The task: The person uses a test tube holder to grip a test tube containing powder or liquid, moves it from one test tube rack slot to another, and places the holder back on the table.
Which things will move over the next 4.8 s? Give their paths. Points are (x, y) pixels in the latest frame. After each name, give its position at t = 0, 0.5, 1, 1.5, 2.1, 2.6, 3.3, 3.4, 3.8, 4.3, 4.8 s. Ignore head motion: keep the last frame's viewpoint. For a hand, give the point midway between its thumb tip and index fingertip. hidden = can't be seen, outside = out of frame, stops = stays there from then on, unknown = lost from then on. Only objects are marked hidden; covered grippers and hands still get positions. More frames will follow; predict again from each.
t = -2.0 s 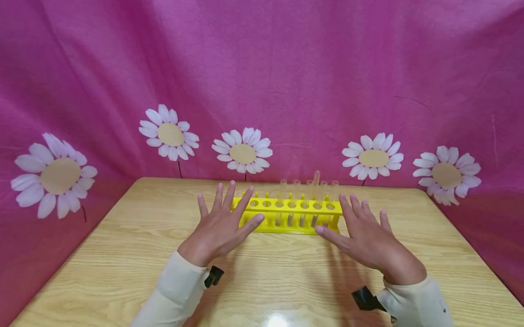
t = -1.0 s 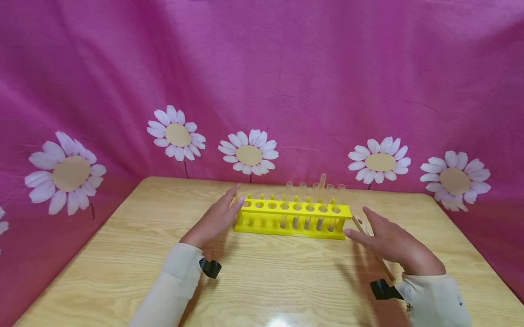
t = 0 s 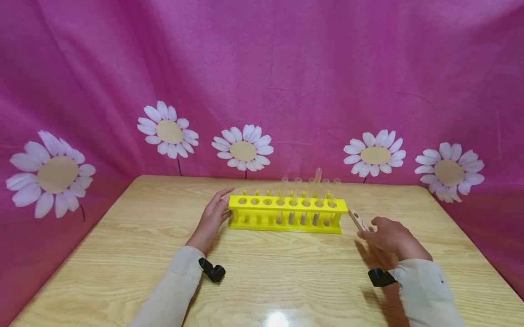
wooden test tube holder: (363, 228) (363, 227) (363, 228) (364, 228) (370, 194) (342, 174) (312, 182) (307, 183) (301, 186) (298, 187) (295, 196)
right hand: (363, 227) (365, 235) (367, 237) (371, 237) (374, 201) (345, 182) (319, 192) (315, 193) (309, 195) (306, 196) (304, 204)

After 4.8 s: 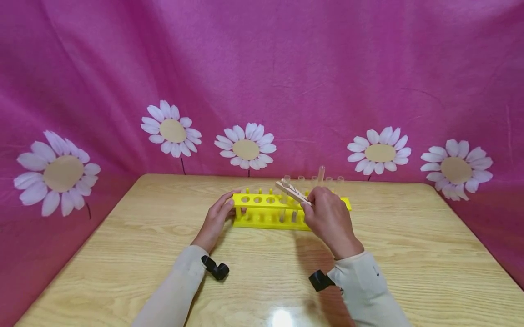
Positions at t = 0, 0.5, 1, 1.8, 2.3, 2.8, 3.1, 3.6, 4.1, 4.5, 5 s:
wooden test tube holder: (297, 194) (297, 199) (298, 200) (298, 199) (298, 192) (300, 185) (300, 184) (300, 179) (292, 182) (288, 189) (285, 199)
clear glass test tube: (285, 198) (285, 199) (286, 199) (285, 199) (285, 192) (285, 184) (285, 182) (286, 177) (278, 178) (275, 187) (272, 198)
right hand: (307, 202) (306, 206) (305, 211) (304, 210) (305, 205) (305, 199) (305, 197) (304, 194) (297, 198) (294, 204) (291, 212)

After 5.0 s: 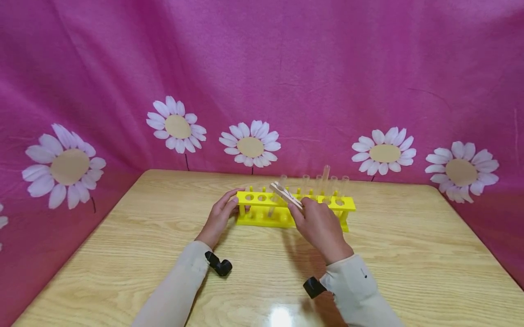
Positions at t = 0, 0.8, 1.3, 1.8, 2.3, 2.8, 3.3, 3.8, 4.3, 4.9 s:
wooden test tube holder: (289, 197) (285, 199) (285, 198) (285, 198) (287, 193) (293, 185) (304, 180) (348, 178) (374, 183) (372, 201)
right hand: (295, 210) (293, 211) (292, 212) (293, 212) (295, 209) (298, 202) (307, 193) (351, 183) (379, 189) (377, 207)

